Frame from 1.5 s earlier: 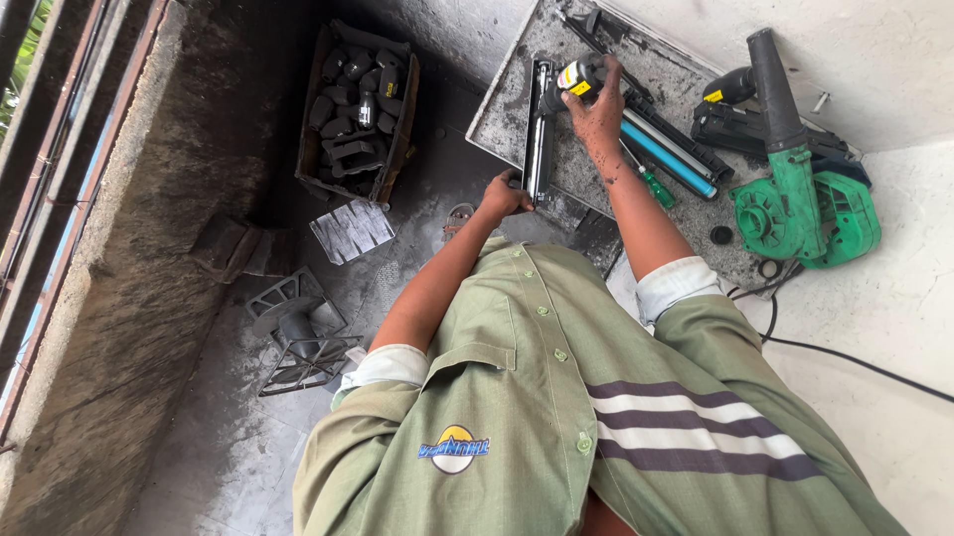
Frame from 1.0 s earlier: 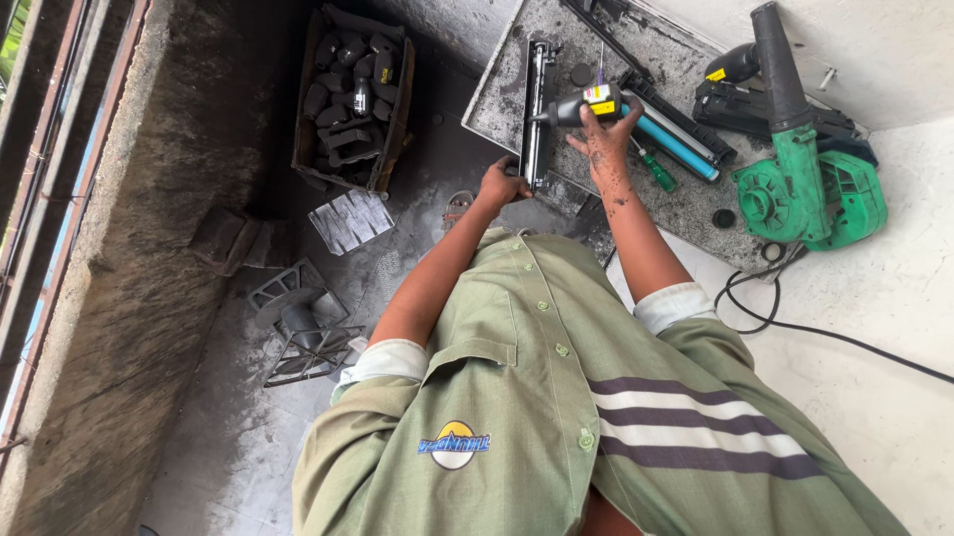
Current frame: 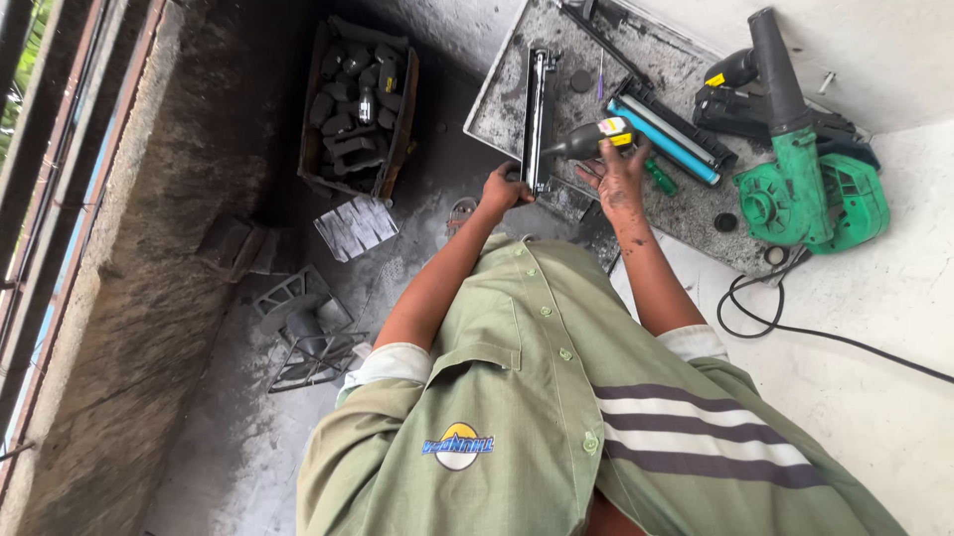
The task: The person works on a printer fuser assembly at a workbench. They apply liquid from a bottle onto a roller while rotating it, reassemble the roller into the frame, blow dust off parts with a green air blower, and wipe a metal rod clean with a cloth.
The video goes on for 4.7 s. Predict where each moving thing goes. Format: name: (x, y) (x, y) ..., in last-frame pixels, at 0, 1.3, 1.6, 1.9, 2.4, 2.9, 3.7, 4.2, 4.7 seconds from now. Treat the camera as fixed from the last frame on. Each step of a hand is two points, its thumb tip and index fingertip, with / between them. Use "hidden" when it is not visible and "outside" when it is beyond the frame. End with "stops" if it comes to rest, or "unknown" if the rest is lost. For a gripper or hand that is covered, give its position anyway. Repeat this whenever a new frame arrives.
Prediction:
black toner bottle with yellow label: (595, 138) (575, 116) (559, 101) (549, 89) (543, 76) (546, 62) (551, 48) (550, 54) (553, 68)
right hand: (606, 138)/(631, 123) (558, 134)/(592, 96) (544, 126)/(570, 80) (535, 113)/(553, 68) (531, 102)/(545, 50) (531, 86)/(547, 35) (534, 71)/(552, 19) (534, 75)/(551, 20) (538, 98)/(553, 45)

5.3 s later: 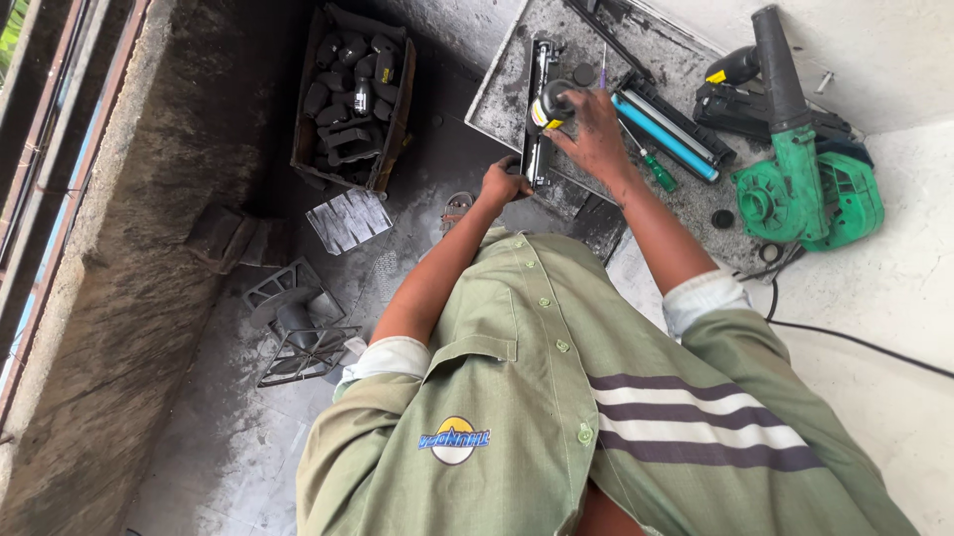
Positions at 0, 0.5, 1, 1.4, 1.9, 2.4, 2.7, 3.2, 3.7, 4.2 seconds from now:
black toner bottle with yellow label: (553, 104) (550, 133) (554, 145) (552, 131) (552, 68) (555, 44) (555, 38) (553, 46) (556, 63) (565, 99)
right hand: (546, 132)/(562, 89) (547, 161)/(563, 121) (549, 172)/(567, 135) (545, 156)/(565, 118) (534, 92)/(556, 44) (538, 67)/(560, 16) (536, 62)/(558, 10) (539, 70)/(558, 19) (542, 86)/(563, 38) (553, 125)/(579, 81)

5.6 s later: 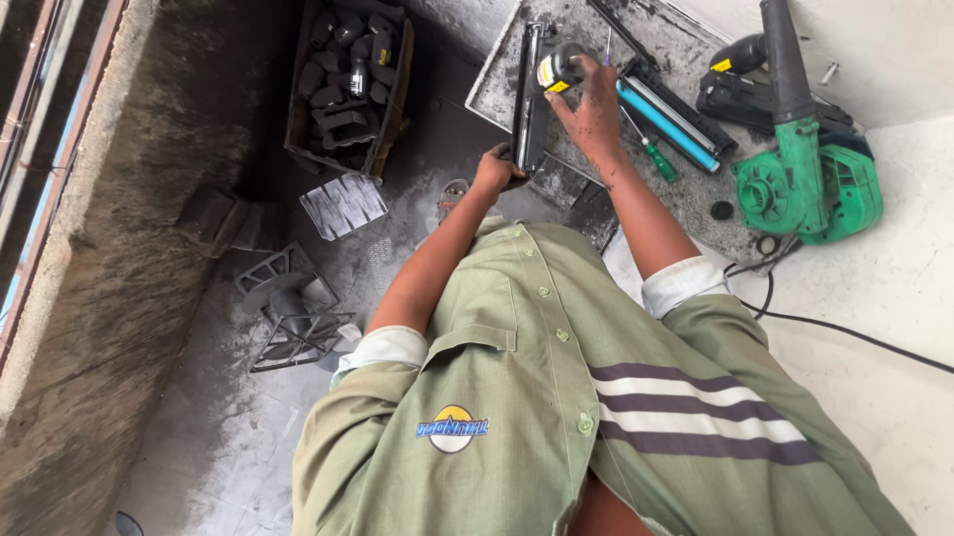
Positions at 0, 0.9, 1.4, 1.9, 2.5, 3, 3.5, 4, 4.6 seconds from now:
black toner bottle with yellow label: (562, 70) (560, 46) (557, 26) (566, 23) (574, 88) (572, 121) (560, 143) (581, 109) (692, 35)
right hand: (542, 94)/(572, 47) (540, 65)/(573, 16) (538, 49)/outside (548, 46)/outside (562, 115)/(588, 74) (561, 148)/(585, 112) (556, 168)/(578, 132) (567, 123)/(612, 86) (706, 21)/(734, 48)

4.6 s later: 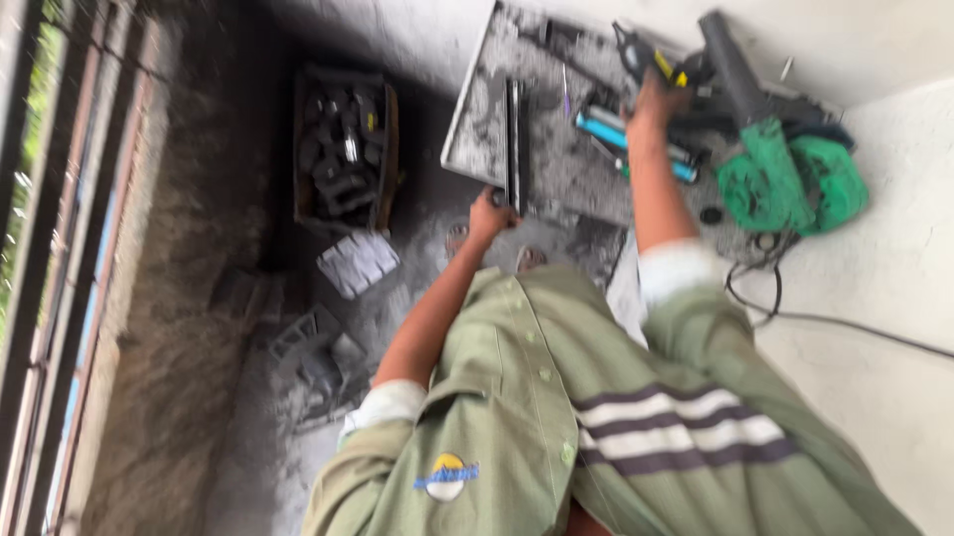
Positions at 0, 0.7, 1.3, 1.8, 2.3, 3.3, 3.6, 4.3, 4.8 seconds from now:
black toner bottle with yellow label: (644, 60) (621, 69) (621, 69) (621, 69) (621, 69) (621, 69) (621, 69) hidden hidden
long black cartridge frame with roller: (514, 146) (525, 149) (527, 155) (536, 162) (537, 163) (543, 162) (535, 178) stops
left hand: (522, 203)/(511, 176) (525, 184)/(503, 165) (486, 112)/(502, 85) (477, 125)/(497, 108) (472, 132)/(499, 114) (503, 123)/(520, 89) (495, 142)/(494, 128) (496, 172)/(512, 146) (500, 173)/(513, 151)
right hand: (652, 46)/(687, 63) (515, 208)/(556, 179) (541, 214)/(585, 183) (567, 216)/(596, 181) (570, 215)/(595, 180) (564, 216)/(605, 176) (569, 211)/(590, 183) (524, 199)/(533, 207) (529, 202)/(539, 203)

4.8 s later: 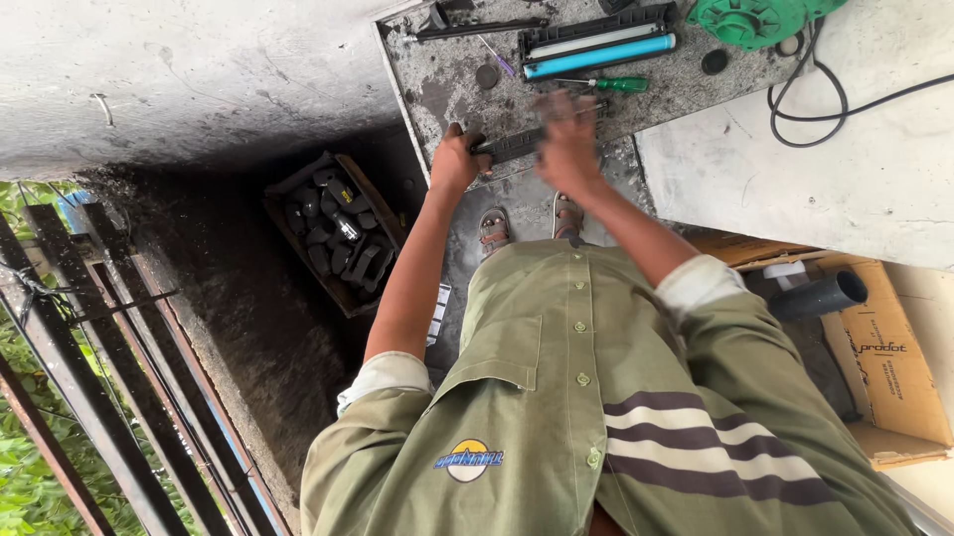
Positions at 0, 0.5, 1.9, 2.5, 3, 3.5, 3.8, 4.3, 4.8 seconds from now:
left hand: (492, 157)/(490, 129) (490, 162)/(488, 129) (483, 163)/(486, 129) (481, 164)/(483, 130) (482, 168)/(483, 131) (478, 159)/(480, 123) (462, 148)/(462, 103) (454, 148)/(447, 104) (449, 135)/(448, 97)
right hand: (535, 161)/(545, 156) (522, 172)/(531, 165) (558, 151)/(572, 142) (546, 151)/(559, 136) (499, 180)/(503, 167) (580, 88)/(588, 69) (573, 120)/(575, 97) (575, 116)/(580, 98) (566, 110)/(572, 110)

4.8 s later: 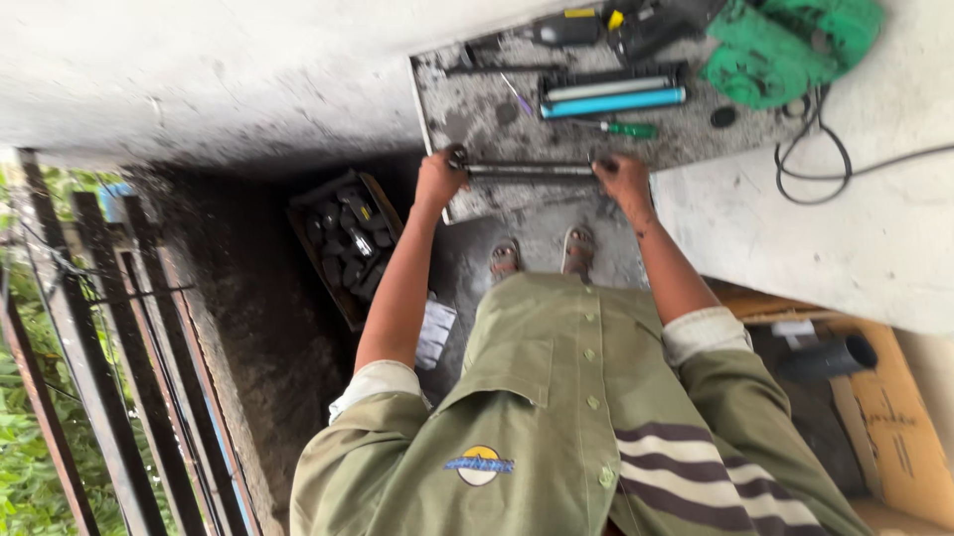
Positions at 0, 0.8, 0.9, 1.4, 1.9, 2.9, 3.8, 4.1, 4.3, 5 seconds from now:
long thin black metal rod: (502, 69) (502, 69) (505, 74) (509, 73) (501, 86) (480, 91) (435, 146) (369, 224) (343, 283) (323, 302)
small round black cap: (507, 112) (507, 112) (507, 112) (507, 112) (507, 112) (507, 112) (501, 86) (430, 134) (373, 193) hidden
left hand: (470, 166)/(472, 131) (441, 70)/(447, 48) (441, 66)/(452, 55) (460, 81)/(460, 77) (465, 118)/(472, 130) (467, 152)/(458, 173) (432, 219)/(433, 240) (393, 283)/(398, 299) (375, 326)/(387, 342) (350, 316)/(358, 331)
right hand: (583, 152)/(589, 152) (696, 348)/(700, 357) (700, 367)/(702, 374) (703, 354)/(701, 364) (575, 158)/(584, 146) (515, 107)/(520, 110) (511, 84)/(499, 69) (442, 119)/(427, 116) (369, 188)/(359, 180) (610, 166)/(612, 157)

